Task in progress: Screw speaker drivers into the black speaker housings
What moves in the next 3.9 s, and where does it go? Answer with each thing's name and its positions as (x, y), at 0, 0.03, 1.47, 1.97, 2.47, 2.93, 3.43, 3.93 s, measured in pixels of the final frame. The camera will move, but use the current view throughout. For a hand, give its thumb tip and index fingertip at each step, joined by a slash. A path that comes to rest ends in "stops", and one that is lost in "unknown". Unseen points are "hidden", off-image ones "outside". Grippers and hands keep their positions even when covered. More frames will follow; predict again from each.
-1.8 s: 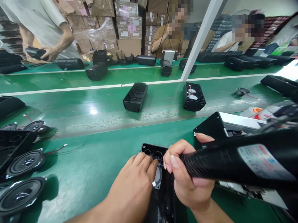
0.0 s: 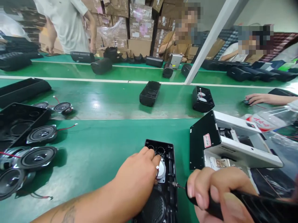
black electric screwdriver: (247, 206) (244, 203) hidden hidden hidden outside outside outside
round speaker driver with red wire: (63, 108) (63, 108) (63, 108) (78, 112) (101, 142) (108, 157) (169, 215) (158, 216)
left hand: (150, 175)/(158, 163) (149, 175)/(158, 164) (139, 154)/(147, 145) (92, 109)/(87, 105) (109, 122)/(106, 130) (104, 165)/(110, 150) outside/(172, 197) (150, 220)/(161, 202)
right hand: (223, 185)/(220, 207) (215, 181)/(213, 204) unknown

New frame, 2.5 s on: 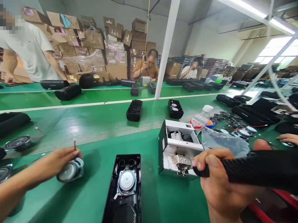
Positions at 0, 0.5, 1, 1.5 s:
black electric screwdriver: (251, 168) (226, 191) (194, 190) (160, 189)
round speaker driver with red wire: (71, 170) (77, 183) (124, 214) outside
left hand: (81, 147)/(79, 157) (74, 195)/(82, 176) outside/(134, 201) outside/(132, 215)
right hand: (207, 152)/(232, 141) (205, 178)/(224, 159) unknown

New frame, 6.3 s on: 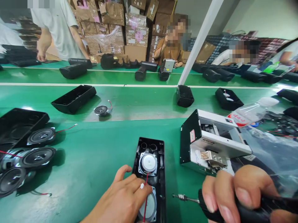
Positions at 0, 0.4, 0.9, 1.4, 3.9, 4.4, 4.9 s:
black electric screwdriver: (256, 209) (217, 179) (215, 175) (224, 175) (243, 211) outside hidden
black speaker housing: (150, 181) (150, 181) (150, 181) (150, 181) (150, 181) (161, 162) (142, 176)
round speaker driver with red wire: (147, 204) (147, 204) (147, 204) (147, 204) (147, 204) (157, 180) (158, 179)
left hand: (146, 215)/(149, 197) (147, 211)/(151, 194) (137, 208)/(151, 193) (134, 205)/(153, 192) (148, 188)/(160, 180) (168, 166)/(171, 163) (141, 152)/(140, 155)
right hand: (285, 199)/(269, 184) (186, 171)/(211, 143) (172, 171)/(190, 148) (159, 175)/(173, 152) (193, 195)/(215, 183) unknown

